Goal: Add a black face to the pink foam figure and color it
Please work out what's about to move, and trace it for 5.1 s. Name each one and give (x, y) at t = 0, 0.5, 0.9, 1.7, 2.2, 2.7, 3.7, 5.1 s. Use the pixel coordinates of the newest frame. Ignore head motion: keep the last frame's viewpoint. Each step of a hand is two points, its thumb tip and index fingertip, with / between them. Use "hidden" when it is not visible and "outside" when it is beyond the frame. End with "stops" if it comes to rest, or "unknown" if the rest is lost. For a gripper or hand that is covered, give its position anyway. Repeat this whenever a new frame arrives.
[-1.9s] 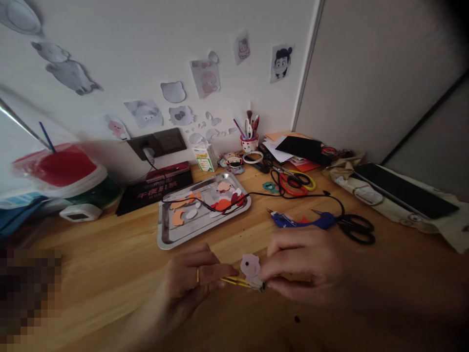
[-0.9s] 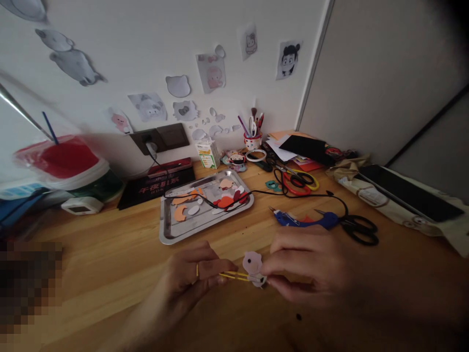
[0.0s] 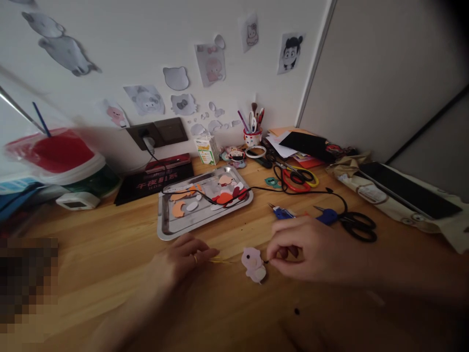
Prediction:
yellow tweezers: (218, 260) (196, 251) (187, 254) stops
tiny black foam piece: (266, 262) (254, 257) (253, 257) (251, 257) (251, 256) (250, 256) (248, 257) (252, 241)
left hand: (204, 257)/(222, 250) (206, 259)/(220, 248) (247, 287)/(258, 273) (246, 283)/(254, 273) (246, 275)/(256, 268) (246, 275)/(256, 265) (246, 271)/(254, 265) (248, 249)/(249, 240)
right hand: (278, 260)/(272, 265) (263, 252)/(266, 260) (258, 252)/(262, 257) (253, 253)/(262, 257) (254, 257)/(259, 258) (254, 255)/(260, 257) (257, 250)/(254, 250) (267, 244)/(265, 250)

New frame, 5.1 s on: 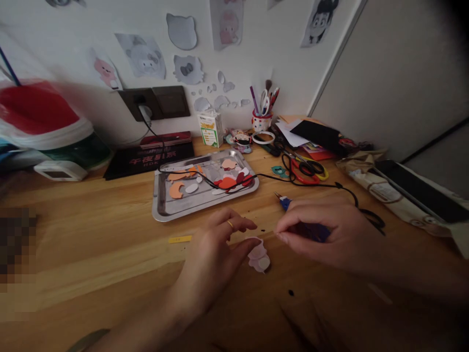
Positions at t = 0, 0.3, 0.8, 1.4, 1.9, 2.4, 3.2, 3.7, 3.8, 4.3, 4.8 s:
tiny black foam piece: (263, 230) (267, 236) (267, 232) (268, 239) (267, 241) (266, 246) (259, 244) (256, 246) stops
left hand: (256, 238)/(257, 229) (264, 238)/(270, 239) (257, 232)/(256, 235) (271, 241)/(270, 243) (266, 239)/(274, 243) (266, 246)/(273, 254) (245, 243)/(246, 227) (252, 254)/(252, 241) (251, 255)/(251, 242) (251, 254)/(251, 241) (251, 255)/(255, 245)
right hand: (281, 235)/(278, 241) (286, 238)/(281, 246) (288, 236)/(284, 243) (291, 219)/(285, 222) (285, 244)/(270, 239) (285, 248)/(276, 249) (266, 245)/(265, 246) (261, 247)/(261, 249) stops

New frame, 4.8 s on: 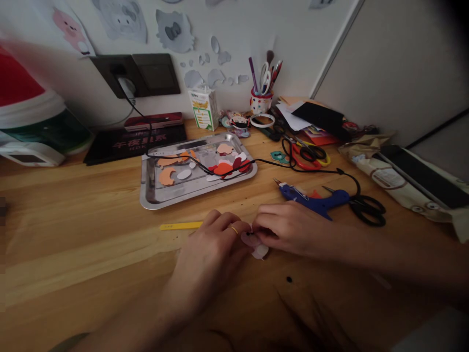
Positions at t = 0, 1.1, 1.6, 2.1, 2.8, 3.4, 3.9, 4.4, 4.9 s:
left hand: (249, 243)/(252, 232) (249, 243)/(249, 235) (250, 243)/(246, 239) (248, 244)/(245, 241) (249, 245)/(252, 237) (245, 245)/(250, 241) (251, 241)/(251, 232) (252, 242)/(253, 240) (253, 241)/(250, 235)
right hand: (255, 234)/(259, 234) (261, 231)/(254, 227) (263, 229)/(264, 234) (259, 230)/(264, 232) (259, 229)/(268, 236) (261, 227)/(262, 235) (266, 235)/(262, 232) (265, 239)/(262, 239) (270, 234)/(261, 232)

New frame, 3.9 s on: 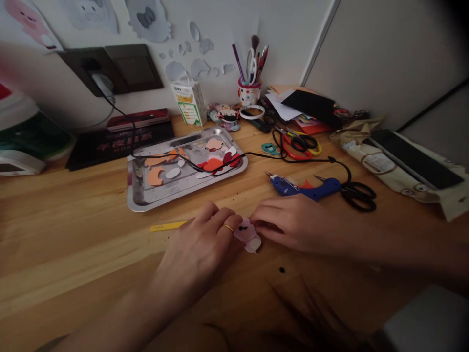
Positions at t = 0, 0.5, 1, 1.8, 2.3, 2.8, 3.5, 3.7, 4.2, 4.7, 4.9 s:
tiny black foam piece: (245, 227) (245, 227) (245, 226) (245, 227) (244, 225) (245, 212) (244, 206) (240, 209) (232, 207) (239, 216) (248, 194)
left hand: (242, 236)/(243, 227) (243, 236)/(245, 234) (244, 236)/(242, 229) (243, 237)/(243, 224) (243, 237)/(243, 231) (237, 218)/(243, 211) (242, 213)/(247, 221) (238, 212)/(243, 221) (229, 212)/(234, 222) (229, 219)/(235, 232) (175, 178)/(178, 182)
right hand: (256, 229)/(254, 226) (257, 233)/(254, 233) (261, 228)/(253, 225) (252, 225)/(255, 229) (249, 225)/(253, 227) (255, 214)/(253, 220) (251, 208)/(250, 214) (249, 207)/(247, 214) (255, 185)/(252, 191) (254, 213)/(247, 220) (263, 194)/(254, 201)

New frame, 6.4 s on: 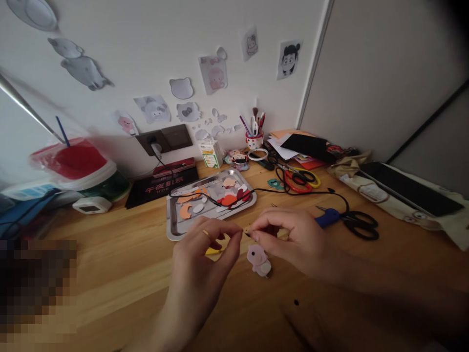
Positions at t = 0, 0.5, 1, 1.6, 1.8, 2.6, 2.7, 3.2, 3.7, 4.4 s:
left hand: (237, 235)/(243, 237) (240, 239)/(247, 237) (237, 241)/(243, 240) (239, 244)/(248, 238) (240, 244)/(248, 237) (240, 244)/(246, 235) (239, 243)/(245, 235) (241, 243)/(248, 237) (244, 245)/(253, 240) (240, 241)/(247, 243)
right hand: (255, 234)/(251, 241) (250, 228)/(252, 243) (248, 230)/(250, 241) (247, 228)/(251, 245) (248, 229)/(252, 246) (251, 235)/(245, 239) (253, 237)/(245, 240) (255, 239)/(251, 246) (257, 240)/(253, 247) (260, 235)/(254, 238)

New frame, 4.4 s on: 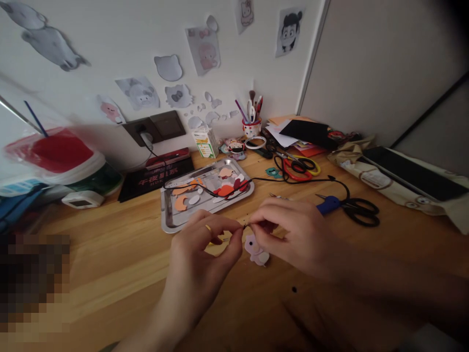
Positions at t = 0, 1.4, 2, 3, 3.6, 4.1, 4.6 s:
tiny black foam piece: (245, 226) (238, 225) hidden (256, 224) (255, 222) (258, 219) (261, 222)
left hand: (236, 231)/(243, 234) (232, 220)/(234, 226) (244, 234)/(251, 233) (255, 218)/(258, 221) (255, 217)/(256, 221) stops
right hand: (257, 225)/(251, 228) (318, 206)/(301, 203) (304, 214)/(295, 214) (270, 223)/(263, 220) (258, 224)/(256, 230) (262, 220)/(260, 225) (264, 222)/(263, 227)

